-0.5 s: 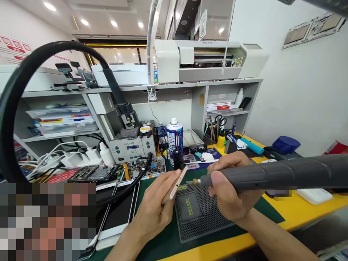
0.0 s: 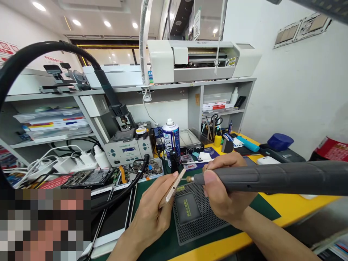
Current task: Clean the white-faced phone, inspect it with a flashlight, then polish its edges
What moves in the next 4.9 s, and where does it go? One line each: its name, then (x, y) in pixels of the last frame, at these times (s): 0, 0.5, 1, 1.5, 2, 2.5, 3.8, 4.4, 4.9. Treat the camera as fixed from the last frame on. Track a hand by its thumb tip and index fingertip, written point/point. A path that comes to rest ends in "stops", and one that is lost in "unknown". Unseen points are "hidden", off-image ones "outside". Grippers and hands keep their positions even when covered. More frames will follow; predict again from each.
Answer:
white-faced smartphone: (172, 190) (173, 197) (176, 219) (169, 218) (164, 215) (183, 196) (180, 209) (181, 210) (181, 212)
gray rotary polishing pen: (275, 178) (278, 172) (261, 148) (225, 138) (216, 144) (222, 142) (236, 163) (236, 163) (214, 160)
left hand: (171, 195)/(178, 175) (179, 194)/(185, 182) (186, 202)/(191, 205) (185, 206)/(183, 212) (185, 198)/(180, 193) (194, 206)/(184, 177) (189, 221)/(187, 179) (188, 223)/(189, 183) (190, 218)/(188, 193)
right hand: (203, 172)/(211, 170) (202, 169)/(210, 167) (206, 160)/(214, 164) (201, 148)/(207, 154) (202, 148)/(195, 154) (205, 146)/(205, 155) (195, 176)/(202, 182) (195, 180)/(202, 185) (187, 179)/(196, 185)

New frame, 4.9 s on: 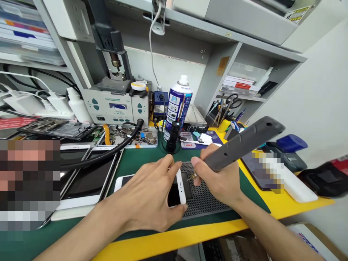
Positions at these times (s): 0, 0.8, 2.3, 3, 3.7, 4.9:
gray rotary polishing pen: (239, 146) (238, 165) (243, 175) (243, 174) stops
left hand: (183, 202)/(184, 174) (180, 205)/(186, 179) (179, 206)/(182, 188) (181, 206)/(186, 180) (183, 206)/(187, 178) (182, 206)/(186, 185)
right hand: (192, 160)/(203, 170) (194, 174)/(202, 180) (192, 179)/(199, 187) (193, 179)/(213, 187) (191, 180)/(201, 188) (191, 178)/(210, 186)

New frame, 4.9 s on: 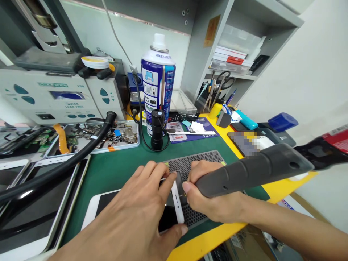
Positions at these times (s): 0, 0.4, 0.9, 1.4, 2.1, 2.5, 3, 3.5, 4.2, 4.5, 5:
white-faced smartphone: (167, 210) (167, 210) (166, 210) (168, 214) (169, 219) (171, 218) (172, 216) (170, 214) stops
gray rotary polishing pen: (253, 170) (253, 169) (272, 160) (294, 168) outside outside (326, 183) (248, 175) (233, 177) (236, 176) (237, 176)
left hand: (177, 220)/(180, 189) (175, 217)/(180, 184) (169, 219)/(181, 180) (177, 223)/(184, 173) (177, 227)/(187, 174) (176, 226)/(186, 175) (176, 226)/(185, 176) (178, 219)/(180, 187) (175, 222)/(176, 189) (173, 221)/(176, 185) (172, 219)/(178, 184)
right hand: (185, 184)/(211, 193) (186, 184)/(205, 194) (199, 173)/(214, 177) (214, 180)/(233, 187) (242, 193)/(257, 204) (239, 193)/(262, 205) (224, 185)/(246, 197) (209, 183)/(199, 179) (209, 180)/(211, 181) (211, 185)/(213, 183) (211, 185)/(213, 183)

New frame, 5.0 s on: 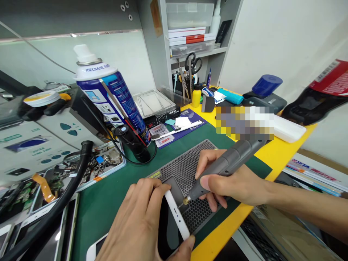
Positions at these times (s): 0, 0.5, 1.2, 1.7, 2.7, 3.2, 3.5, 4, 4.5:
white-faced smartphone: (169, 225) (169, 226) (169, 226) (170, 227) (170, 227) (169, 226) (169, 227) (167, 226) outside
gray rotary polishing pen: (225, 166) (225, 166) (225, 166) (225, 165) (225, 166) (224, 165) (224, 167) (225, 166) (259, 158)
left hand: (176, 230)/(172, 192) (175, 228)/(171, 192) (176, 230)/(172, 193) (176, 230)/(171, 195) (175, 227)/(172, 194) (176, 229)/(172, 194) (176, 229)/(172, 189) (173, 229)/(171, 190) outside/(149, 203)
right hand: (200, 186)/(202, 181) (200, 185)/(202, 181) (200, 185)/(202, 180) (200, 185)/(203, 180) (199, 185)/(202, 182) (199, 185)/(202, 180) (200, 186)/(202, 181) (204, 173)/(207, 174) (232, 162)/(217, 165)

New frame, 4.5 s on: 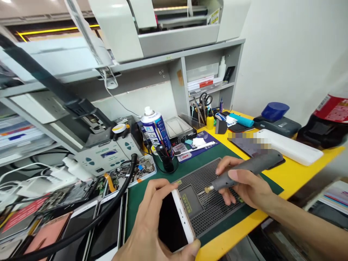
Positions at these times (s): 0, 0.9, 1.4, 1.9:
white-faced smartphone: (173, 221) (142, 242) stops
left hand: (188, 231)/(178, 189) (173, 228)/(128, 219) (175, 222)/(128, 217) (173, 221)/(127, 216)

